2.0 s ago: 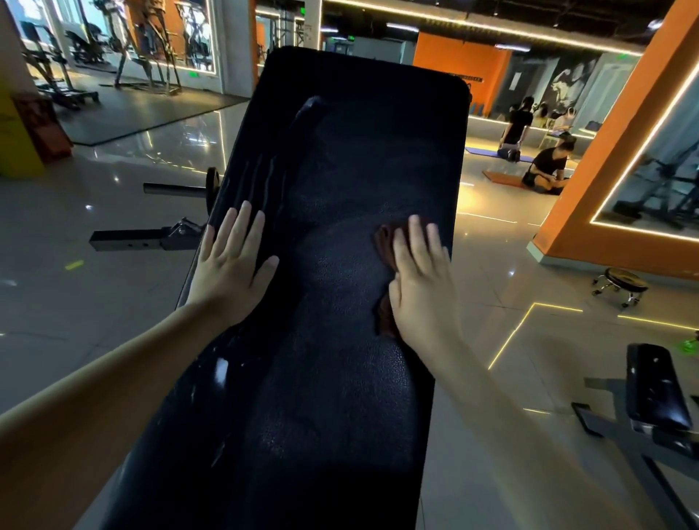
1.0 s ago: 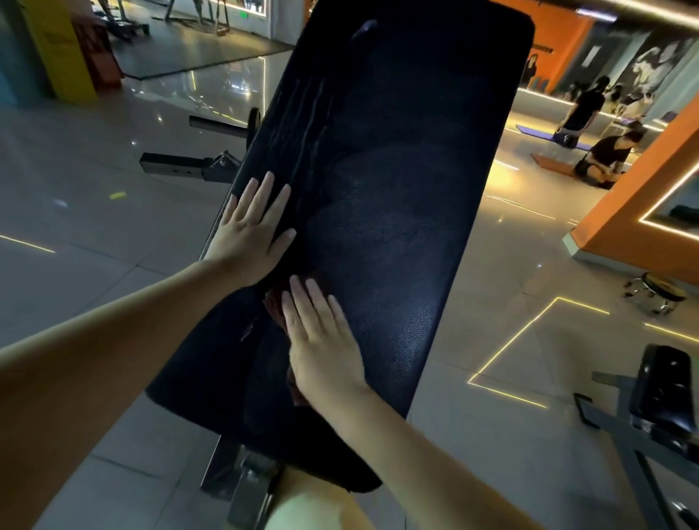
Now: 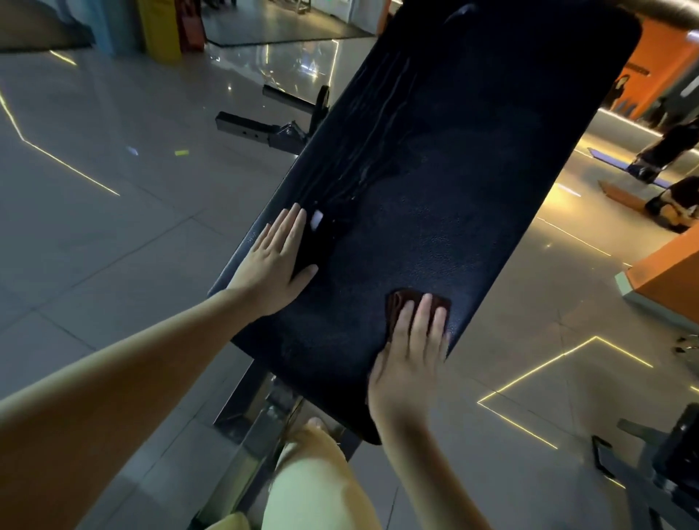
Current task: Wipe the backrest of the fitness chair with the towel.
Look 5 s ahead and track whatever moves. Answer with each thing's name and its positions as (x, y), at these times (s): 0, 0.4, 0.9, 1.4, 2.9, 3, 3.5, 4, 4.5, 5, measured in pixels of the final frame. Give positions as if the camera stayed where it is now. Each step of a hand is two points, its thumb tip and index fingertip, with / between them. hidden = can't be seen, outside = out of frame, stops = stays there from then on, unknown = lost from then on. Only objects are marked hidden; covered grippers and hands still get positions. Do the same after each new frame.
dark reddish-brown towel: (413, 321) (367, 307) (310, 289) (274, 333) (407, 126) (425, 110) (473, 35) (477, 53) (494, 37) (465, 82)
left hand: (314, 262)/(297, 208) (267, 271)/(250, 235) (347, 269)/(314, 226) (298, 334)/(289, 280) (442, 112)/(446, 74) (461, 94)/(470, 53) (511, 6)/outside (526, 35)/outside (536, 9)/outside (504, 65)/(521, 30)
right hand: (391, 348)/(409, 308) (288, 296)/(287, 249) (358, 256)/(355, 215) (370, 272)/(380, 230) (454, 124)/(474, 86) (475, 101)/(500, 61) (522, 34)/outside (535, 30)/outside (533, 46)/(564, 7) (534, 48)/(570, 9)

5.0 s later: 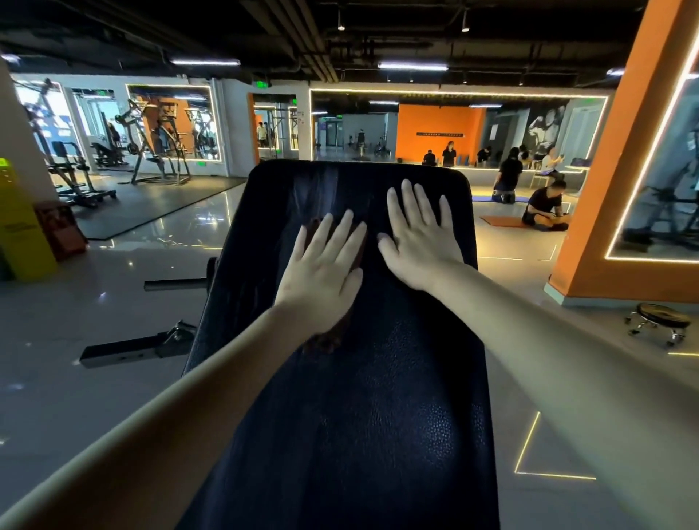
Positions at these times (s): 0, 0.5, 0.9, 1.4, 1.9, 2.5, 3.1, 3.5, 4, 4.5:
dark reddish-brown towel: (328, 290) (304, 210) (320, 283) (291, 217) (304, 344) (284, 248) (276, 427) hidden hidden hidden
left hand: (360, 264)/(359, 221) (323, 177)/(309, 144) (364, 256)/(363, 212) (308, 186)/(296, 152) (347, 332)/(357, 283) (291, 209)/(271, 173) (323, 414)/(342, 352) (288, 286)/(284, 236) (282, 284)/(251, 246) (322, 400)/(309, 342)
right hand: (381, 230)/(394, 187) (380, 231)/(394, 188) (380, 230)/(392, 186) (381, 230)/(392, 187) (377, 230)/(389, 190) (382, 243)/(385, 200) (375, 285)/(384, 238) (377, 295)/(381, 246) (385, 301)/(385, 250) (374, 320)/(383, 283)

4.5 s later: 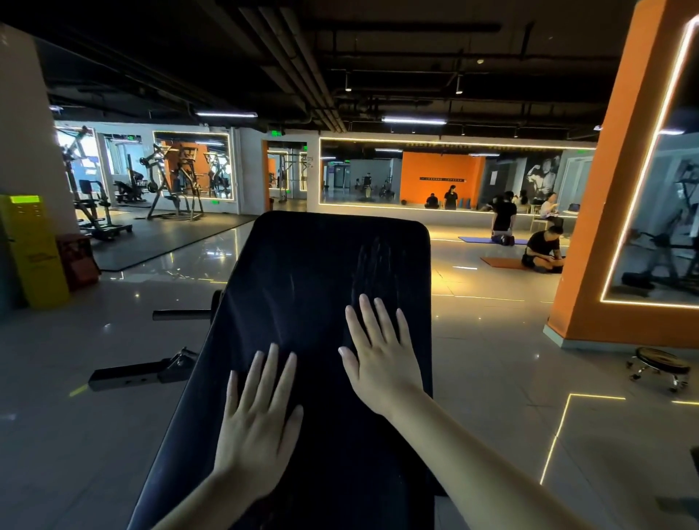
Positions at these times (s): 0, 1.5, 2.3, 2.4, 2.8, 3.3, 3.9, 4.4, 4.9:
dark reddish-brown towel: hidden (291, 306) (301, 347) (298, 307) (297, 336) (260, 419) (264, 421) (267, 422) outside
left hand: (297, 404)/(291, 358) (295, 270)/(278, 241) (313, 300)/(301, 265) (306, 266)/(294, 235) (315, 298)/(307, 262) (303, 374)/(310, 326) (305, 512)/(296, 444) (271, 364)/(249, 325) outside/(316, 516)
right hand: (344, 341)/(355, 312) (342, 344)/(352, 304) (344, 346)/(353, 304) (344, 346)/(352, 303) (343, 344)/(352, 303) (342, 348)/(352, 305) (340, 359)/(354, 316) (336, 439)/(353, 390) (334, 443)/(348, 391)

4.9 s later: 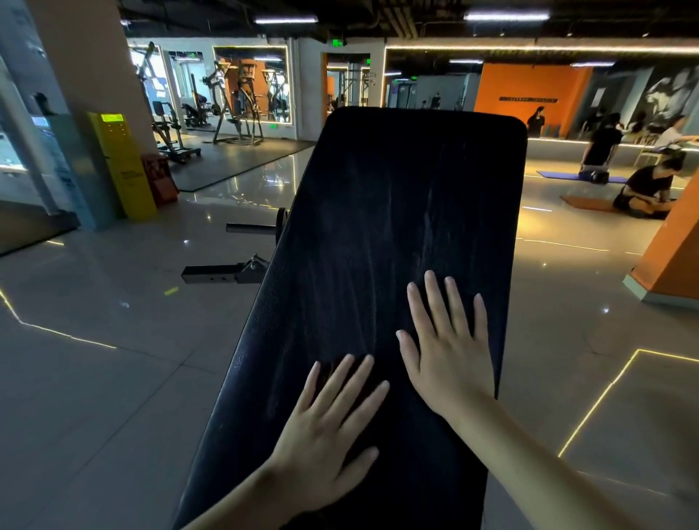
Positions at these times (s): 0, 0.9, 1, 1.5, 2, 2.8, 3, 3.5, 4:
dark reddish-brown towel: (325, 426) (302, 480) (301, 424) (306, 458) (256, 422) outside outside outside outside
left hand: (373, 451)/(384, 384) (338, 441)/(341, 383) (321, 375)/(314, 324) (351, 449)/(325, 378) (251, 396)/(227, 349) (219, 517)/(190, 460) outside/(211, 496) outside/(219, 509) outside/(229, 523)
right hand: (403, 330)/(418, 289) (404, 340)/(419, 297) (403, 351)/(417, 305) (401, 353)/(417, 307) (391, 404)/(406, 354) (373, 461)/(385, 401) (374, 461)/(385, 402) (373, 465)/(383, 405) (372, 467)/(382, 406)

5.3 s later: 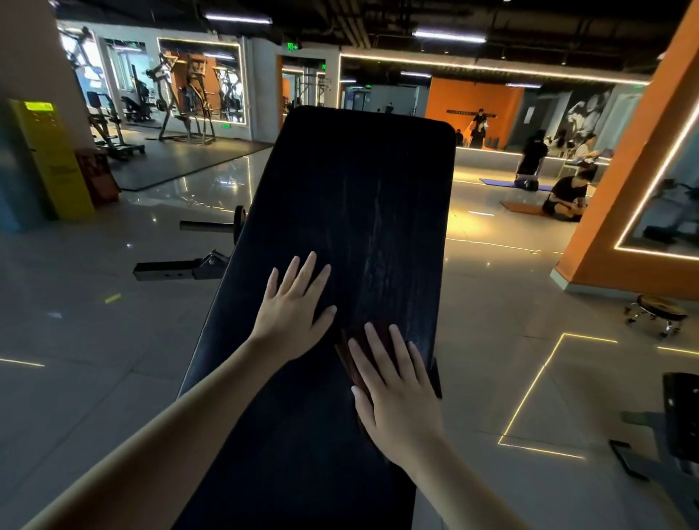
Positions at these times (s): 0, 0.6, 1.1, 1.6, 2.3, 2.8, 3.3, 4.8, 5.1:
dark reddish-brown towel: (377, 377) (388, 238) (419, 150) (360, 170) (374, 208) (406, 149) (385, 208) (374, 306) (408, 218)
left hand: (334, 306)/(325, 264) (349, 236)/(347, 200) (346, 183)/(349, 153) (337, 184)/(330, 152) (339, 194)/(328, 160) (337, 209)/(327, 173) (332, 222)/(321, 194) (327, 267)/(315, 229) (332, 281)/(320, 244)
right hand: (357, 387)/(360, 343) (374, 238)/(376, 213) (410, 140)/(414, 118) (351, 176)/(354, 150) (368, 219)/(368, 196) (391, 145)/(400, 122) (387, 216)/(380, 198) (366, 313)/(368, 281) (393, 222)/(408, 192)

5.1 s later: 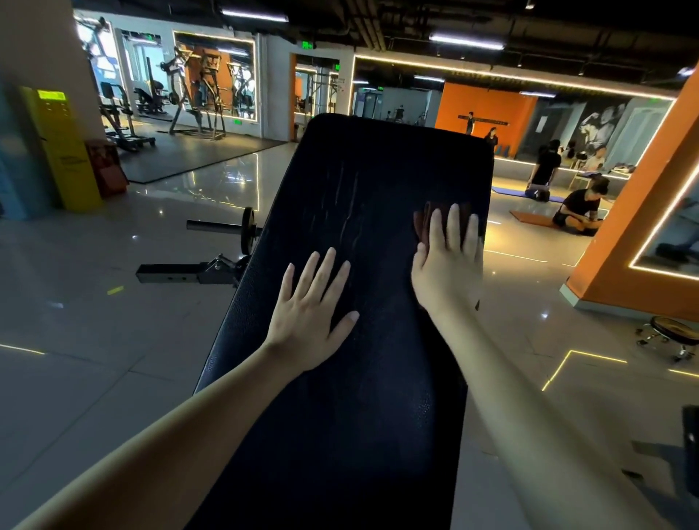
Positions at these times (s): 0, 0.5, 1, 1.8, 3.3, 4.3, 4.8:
dark reddish-brown towel: (439, 243) (408, 333) (362, 410) (323, 505) (390, 149) (446, 173) (331, 172)
left hand: (353, 311)/(341, 267) (345, 331)/(334, 283) (315, 348)/(308, 300) (309, 385)/(304, 334) (377, 198)/(334, 173) (358, 206)/(313, 187) (353, 233)/(310, 201)
right hand: (423, 246)/(441, 214) (410, 341)/(397, 307) (346, 427)/(350, 375) outside/(314, 481) (377, 145)/(358, 123) (440, 168)/(435, 140) (319, 172)/(319, 142)

